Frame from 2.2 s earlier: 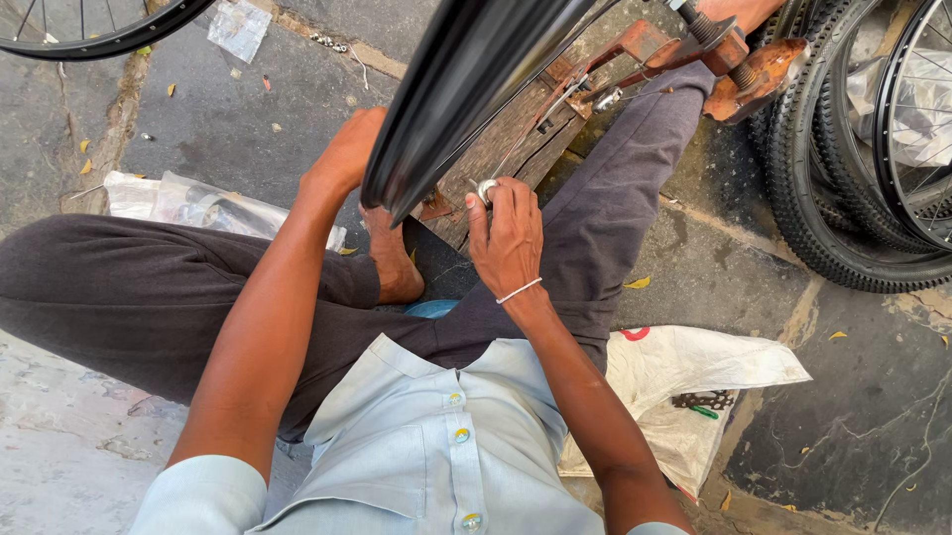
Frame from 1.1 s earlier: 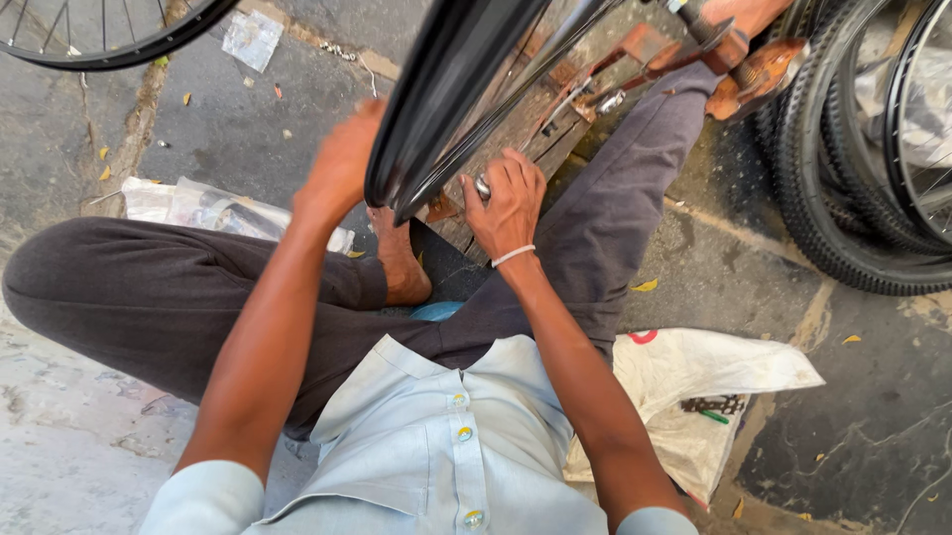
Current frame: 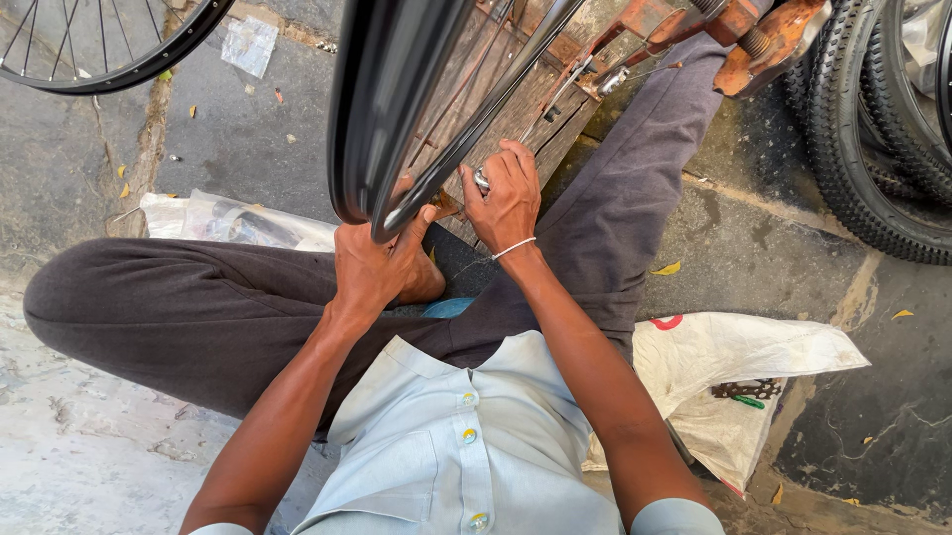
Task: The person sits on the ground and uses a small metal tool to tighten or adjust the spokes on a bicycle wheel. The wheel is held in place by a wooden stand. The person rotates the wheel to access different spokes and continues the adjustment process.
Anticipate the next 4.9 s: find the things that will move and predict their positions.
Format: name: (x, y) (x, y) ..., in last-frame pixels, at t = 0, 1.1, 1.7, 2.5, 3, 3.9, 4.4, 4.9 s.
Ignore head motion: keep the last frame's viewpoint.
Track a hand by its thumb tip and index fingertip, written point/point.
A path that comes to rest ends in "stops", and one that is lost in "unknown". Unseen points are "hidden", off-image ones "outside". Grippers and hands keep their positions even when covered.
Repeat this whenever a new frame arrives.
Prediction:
black spoked bicycle wheel: (439, 101) outside outside outside outside outside outside outside
small round metal spoke wrench: (480, 178) (472, 77) (484, 103) hidden hidden hidden hidden hidden
left hand: (430, 214)/(415, 185) (419, 190)/(379, 44) (462, 198)/(383, 35) (444, 187)/(359, 42) (469, 163)/(385, 5) (462, 209)/(415, 34) (438, 201)/(368, 130) (458, 208)/(361, 36)
right hand: (464, 169)/(484, 181) (431, 120)/(497, 39) (433, 49)/(447, 7) (458, 101)/(476, 57) (498, 9)/outside (448, 165)/(496, 86) (484, 127)/(413, 47) (507, 43)/outside

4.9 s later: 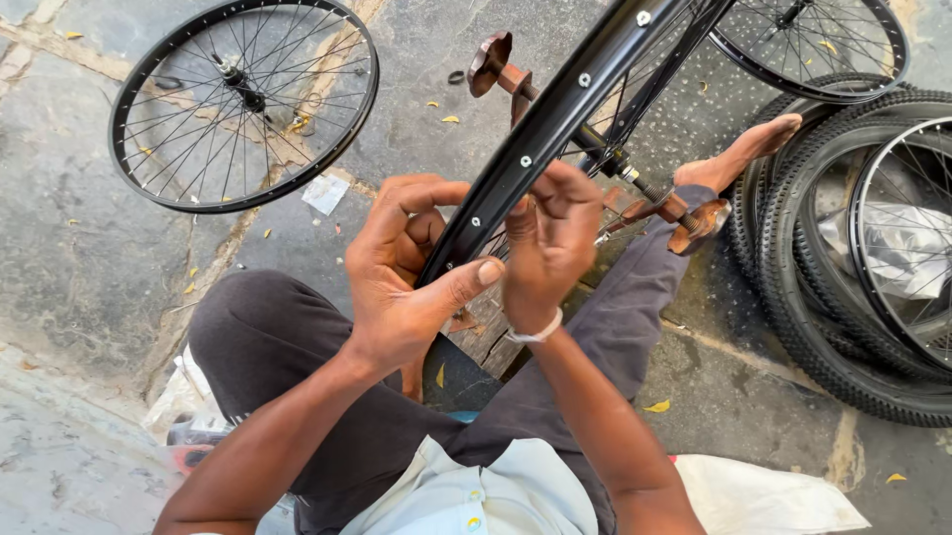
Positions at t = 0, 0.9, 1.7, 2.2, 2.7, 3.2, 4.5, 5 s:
black spoked bicycle wheel: (573, 122) (570, 111) (577, 128) (596, 129) (590, 127) (588, 112) (600, 130) (595, 124)
small round metal spoke wrench: hidden hidden (582, 180) hidden hidden hidden hidden (549, 171)
left hand: (498, 268)/(464, 194) (493, 265)/(458, 189) (522, 279)/(465, 157) (520, 252)/(493, 172) (520, 257)/(516, 173) (514, 235)/(488, 164) (523, 252)/(517, 166) (478, 210)/(483, 176)
right hand: (523, 204)/(541, 179) (459, 211)/(485, 181) (570, 234)/(610, 196) (522, 207)/(525, 166) (528, 208)/(546, 188) (491, 215)/(532, 187) (504, 224)/(537, 184) (523, 196)/(579, 140)

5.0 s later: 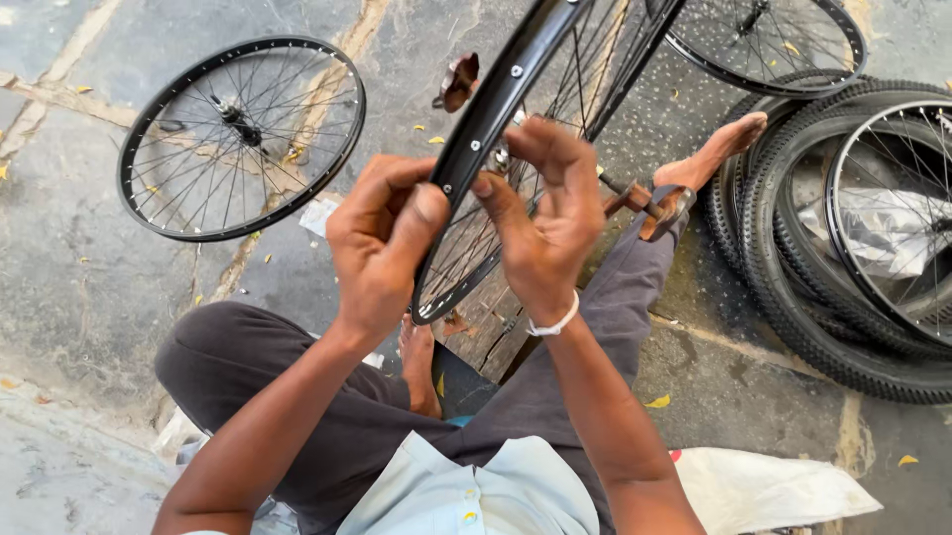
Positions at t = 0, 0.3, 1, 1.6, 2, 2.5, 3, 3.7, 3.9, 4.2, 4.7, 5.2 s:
black spoked bicycle wheel: (535, 111) (544, 113) (484, 237) (468, 250) (469, 244) (467, 242) (463, 233) (441, 244) (429, 253) (434, 241) (448, 223) (433, 253)
small round metal spoke wrench: (500, 156) (508, 150) (543, 305) (509, 309) (507, 310) (507, 313) (506, 311) hidden hidden hidden hidden hidden
left hand: (439, 193)/(443, 165) (446, 194)/(449, 179) (366, 287)/(378, 296) (431, 319)/(428, 310) (453, 317)/(442, 306) (451, 314)/(439, 302) (386, 285)/(363, 272) (446, 308)/(435, 290) (446, 318)/(436, 302) (435, 297)/(417, 283) (445, 263)/(413, 230) (452, 320)/(434, 291)
right hand: (477, 178)/(525, 128) (505, 158)/(495, 139) (521, 292)/(544, 301) (480, 299)/(514, 316) stops

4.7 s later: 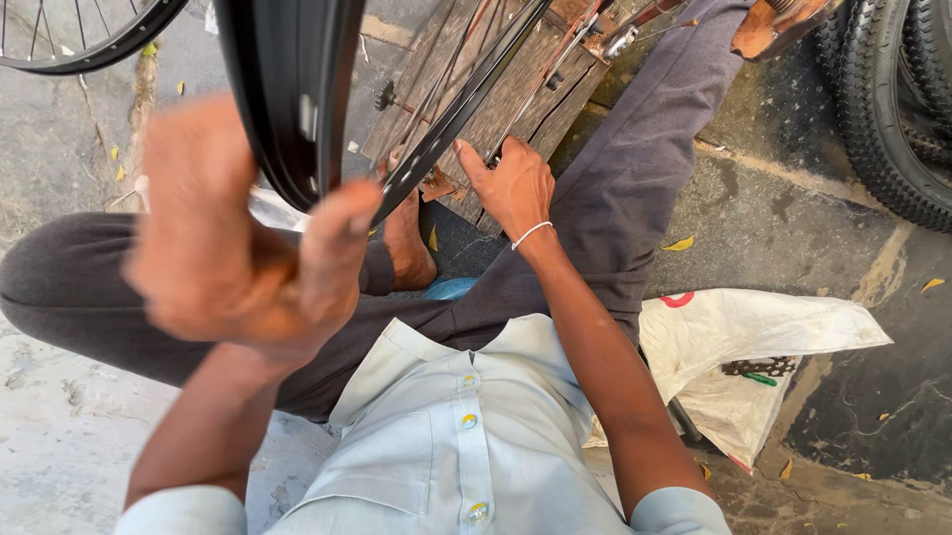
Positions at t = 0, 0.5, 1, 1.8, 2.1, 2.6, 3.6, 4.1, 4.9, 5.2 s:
black spoked bicycle wheel: (364, 92) (372, 94) (387, 94) outside hidden hidden hidden hidden hidden hidden
left hand: (370, 191)/(287, 115) (416, 204)/(382, 159) (293, 233)/(268, 193) (403, 173)/(282, 22) (416, 180)/(292, 28) (388, 240)/(282, 17) (361, 213)/(251, 61) (379, 199)/(246, 24) unknown
right hand: (459, 146)/(500, 166) (463, 145)/(505, 167) (460, 148)/(505, 170) (407, 150)/outside (365, 80)/outside (393, 105)/outside (405, 135)/outside (342, 73)/outside outside (361, 92)/outside

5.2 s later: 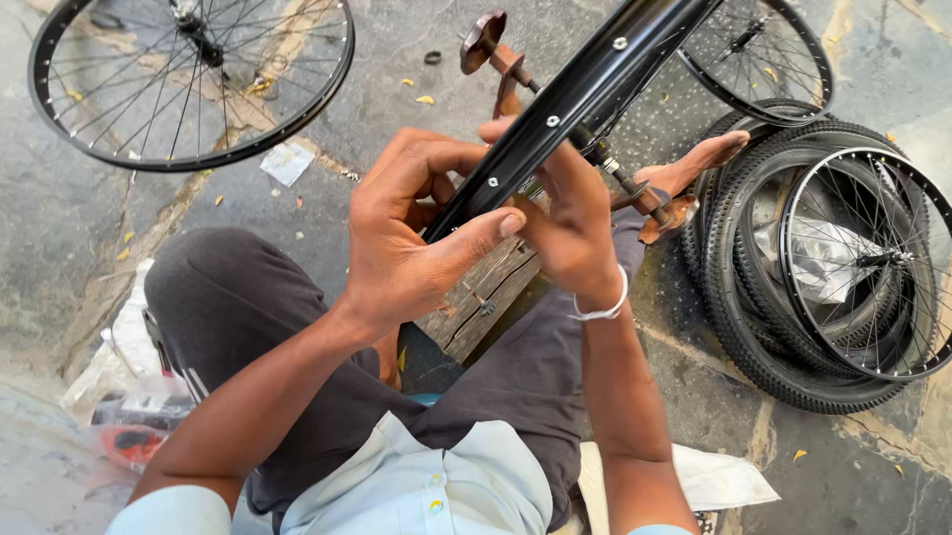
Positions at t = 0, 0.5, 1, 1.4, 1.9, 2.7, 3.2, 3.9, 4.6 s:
black spoked bicycle wheel: (573, 107) (574, 126) (572, 124) (568, 115) (570, 112) (573, 121) (540, 165) (579, 119) (574, 122)
small round metal spoke wrench: hidden hidden hidden hidden hidden hidden (595, 128) (568, 184) (539, 244)
left hand: (514, 217)/(491, 160) (508, 247)/(480, 179) (505, 252)/(499, 189) (507, 241)/(474, 200) (496, 239)/(484, 172) (510, 236)/(485, 163) (465, 210)/(457, 113) (498, 240)/(478, 185) (501, 254)/(493, 167)
right hand: (502, 204)/(505, 138) (497, 219)/(513, 169) (479, 235)/(510, 206) (530, 215)/(484, 155) (481, 226)/(494, 187) (474, 190)/(524, 161) (578, 161)/(595, 143) (491, 226)/(493, 159) (500, 203)/(516, 166)

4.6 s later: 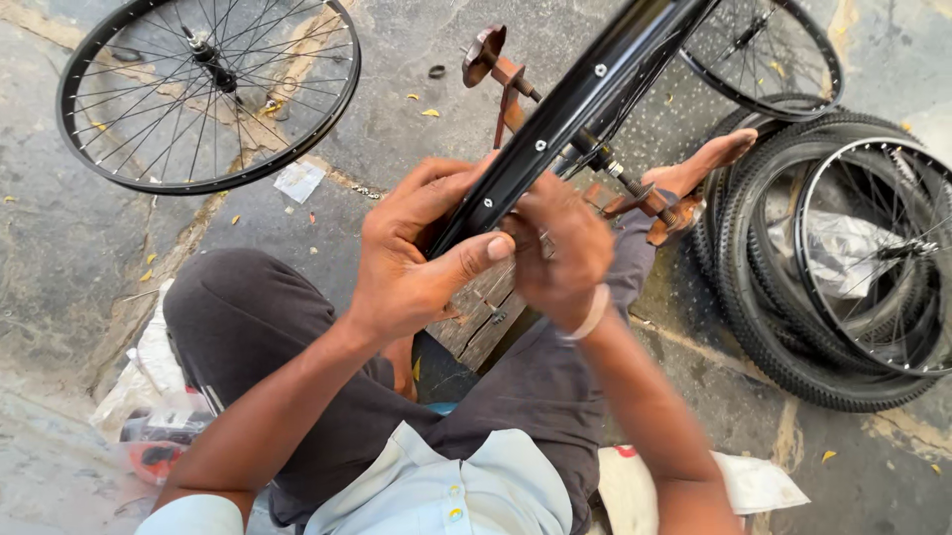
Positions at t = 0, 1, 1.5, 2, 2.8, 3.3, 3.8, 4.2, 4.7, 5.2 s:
black spoked bicycle wheel: (573, 122) (583, 144) (602, 158) (610, 162) (599, 162) (593, 162) (499, 241) (453, 253) (442, 264) (446, 260)
small round metal spoke wrench: (544, 242) (540, 194) (532, 205) (540, 218) (529, 221) (532, 203) (592, 248) (506, 291) (498, 295) hidden
left hand: (506, 251)/(497, 168) (503, 216)/(485, 186) (507, 200)/(499, 182) (519, 210)/(513, 185) (509, 200)/(497, 222) (512, 193)/(495, 219) (416, 238)/(445, 242) (360, 256)/(371, 265) (420, 294)/(419, 290) (432, 310)/(429, 292)
right hand: (505, 204)/(520, 167) (554, 199)/(561, 176) (518, 230)/(558, 188) (522, 232)/(549, 191) (521, 224)/(527, 191) (502, 213)/(567, 176) (575, 261)/(580, 257) (476, 291)/(511, 298) (469, 285)/(502, 302) (467, 285)/(499, 305)

